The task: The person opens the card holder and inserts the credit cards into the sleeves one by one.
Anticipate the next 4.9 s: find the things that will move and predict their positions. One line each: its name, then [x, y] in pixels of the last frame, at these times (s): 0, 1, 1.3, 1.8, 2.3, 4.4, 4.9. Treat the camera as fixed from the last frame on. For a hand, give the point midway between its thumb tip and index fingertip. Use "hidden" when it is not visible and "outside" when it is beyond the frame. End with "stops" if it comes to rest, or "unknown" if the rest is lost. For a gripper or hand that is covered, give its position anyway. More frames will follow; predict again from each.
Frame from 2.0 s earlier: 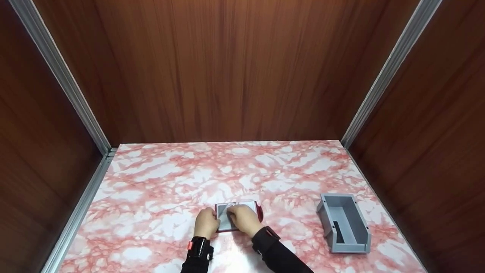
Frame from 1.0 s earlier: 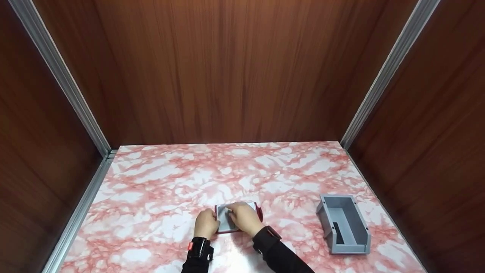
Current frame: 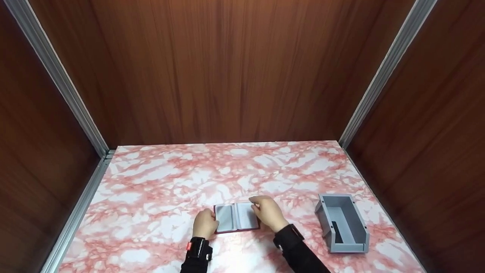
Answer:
right hand: [255, 200] [284, 192] [296, 191] [318, 192] [331, 196] unknown

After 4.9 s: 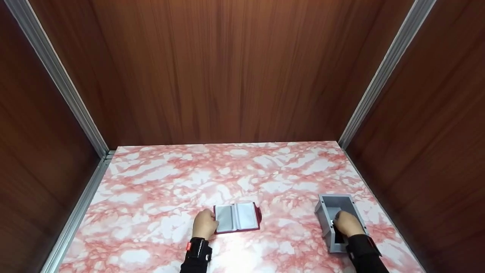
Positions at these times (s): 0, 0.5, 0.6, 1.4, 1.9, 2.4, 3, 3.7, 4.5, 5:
black credit card: hidden [337, 230] [337, 231] [339, 220] [343, 211] [335, 202] [314, 199] [283, 205] [255, 211] [245, 214]

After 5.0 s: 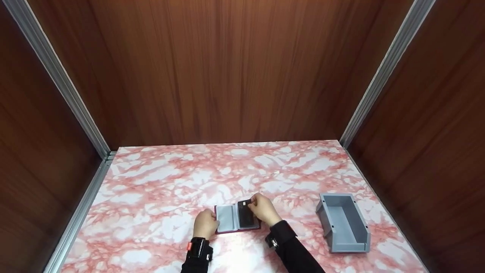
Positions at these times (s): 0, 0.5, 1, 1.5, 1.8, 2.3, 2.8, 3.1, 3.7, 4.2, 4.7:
black credit card: [246, 214] [241, 215] [241, 215] [240, 215] [240, 215] [239, 216] [239, 216] [236, 217] [229, 217] stops
right hand: [254, 202] [250, 203] [250, 203] [250, 204] [250, 204] [249, 205] [249, 205] [245, 205] [240, 206] [238, 209] [241, 206]

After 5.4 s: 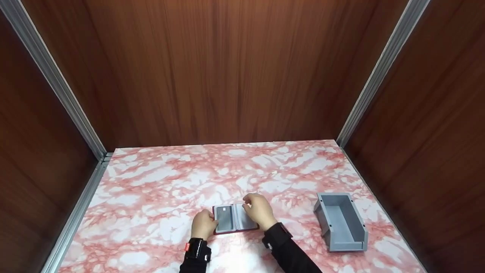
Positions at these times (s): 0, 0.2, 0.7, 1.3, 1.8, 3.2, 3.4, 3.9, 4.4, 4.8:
red card holder: [235, 218] [235, 218] [235, 218] [236, 218] [236, 218] [236, 218] [236, 217] [238, 217] [241, 216] [246, 215]
left hand: [220, 217] [220, 218] [220, 217] [220, 217] [220, 218] [220, 217] [220, 214] [224, 208] [233, 205] [242, 205]
right hand: [248, 200] [253, 202] [260, 205] [266, 206] stops

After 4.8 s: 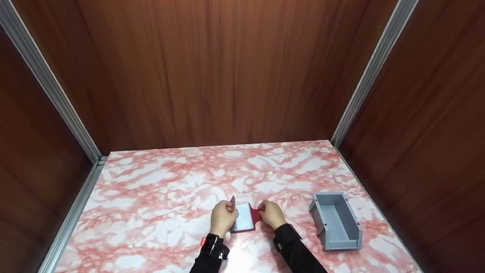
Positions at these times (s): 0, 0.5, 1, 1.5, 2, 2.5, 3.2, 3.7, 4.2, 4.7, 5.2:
left hand: [238, 206] [248, 212] [244, 216] stops
right hand: [264, 209] [264, 209] [263, 208] [263, 207] [263, 210] [258, 209] [253, 211] stops

